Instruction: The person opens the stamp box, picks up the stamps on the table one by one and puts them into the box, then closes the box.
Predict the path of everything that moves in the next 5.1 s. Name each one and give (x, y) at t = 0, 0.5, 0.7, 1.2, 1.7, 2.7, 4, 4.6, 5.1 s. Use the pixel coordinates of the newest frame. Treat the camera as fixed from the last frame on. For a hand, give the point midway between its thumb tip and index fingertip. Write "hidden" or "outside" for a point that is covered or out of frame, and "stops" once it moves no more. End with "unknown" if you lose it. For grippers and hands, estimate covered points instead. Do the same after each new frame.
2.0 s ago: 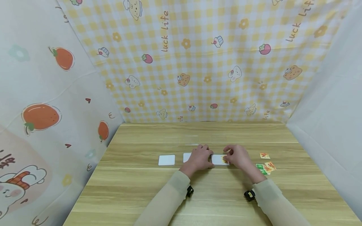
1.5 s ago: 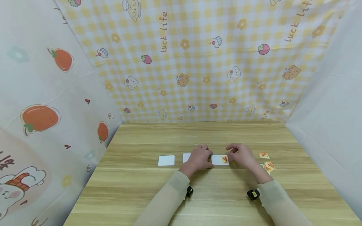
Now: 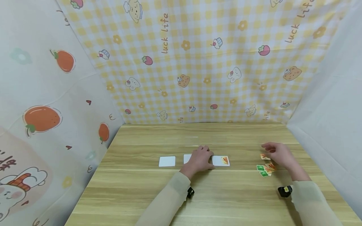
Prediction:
yellow stamp with red design: (265, 156) (264, 156) (264, 156) (265, 156) (264, 157) (249, 150) (220, 159) stops
right hand: (262, 151) (261, 155) (261, 156) (262, 156) (263, 157) (250, 149) (220, 155) (217, 157) (216, 158)

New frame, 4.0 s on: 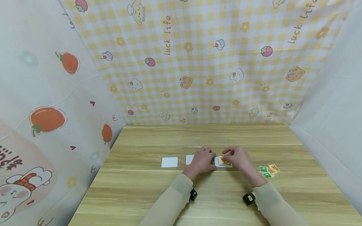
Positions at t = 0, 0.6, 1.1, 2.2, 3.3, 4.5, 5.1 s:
left hand: (216, 164) (216, 164) (216, 164) (216, 164) (208, 160) (190, 163) (189, 163)
right hand: (222, 157) (220, 158) (219, 159) (220, 156) (247, 150) (267, 172) (268, 172)

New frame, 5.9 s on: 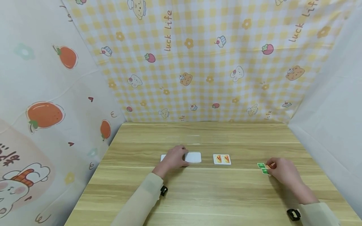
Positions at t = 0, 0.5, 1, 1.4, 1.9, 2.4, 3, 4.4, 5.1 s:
yellow stamp with orange design: (271, 166) (272, 166) (273, 165) (274, 159) (270, 156) (249, 150) (228, 149) (198, 156) (197, 157)
right hand: (267, 170) (271, 168) (275, 164) (277, 158) (271, 155) (249, 148) (228, 147) (197, 155) (197, 157)

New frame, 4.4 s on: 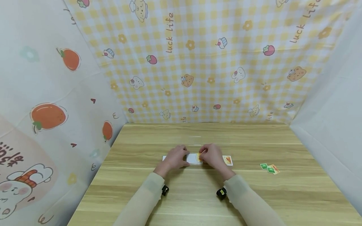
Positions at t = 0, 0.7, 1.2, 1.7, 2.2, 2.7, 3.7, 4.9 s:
right hand: (198, 156) (198, 158) (198, 157) (198, 156) (203, 152) (221, 147) (273, 158) (272, 168)

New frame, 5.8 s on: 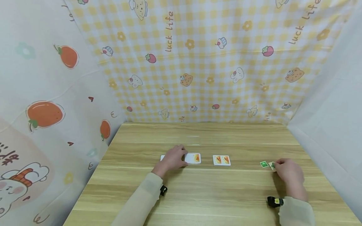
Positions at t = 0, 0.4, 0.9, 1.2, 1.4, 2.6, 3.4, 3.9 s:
yellow stamp with red design: (273, 164) (274, 162) (270, 162) (270, 162) (270, 162) (267, 160) (252, 155) (241, 153)
green stamp: (273, 166) (275, 165) (270, 166) (269, 166) (265, 171) stops
right hand: (276, 165) (277, 164) (272, 166) (273, 166) (272, 164) (270, 160) (253, 154) (241, 151)

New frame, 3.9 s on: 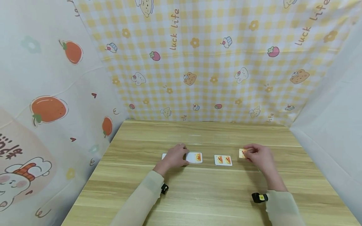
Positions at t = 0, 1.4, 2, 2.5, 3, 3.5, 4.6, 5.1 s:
yellow stamp with red design: (243, 153) (208, 154) (197, 155) (193, 156) stops
right hand: (243, 152) (207, 152) (197, 153) (192, 154) (191, 154) (191, 155) (194, 151) (199, 147)

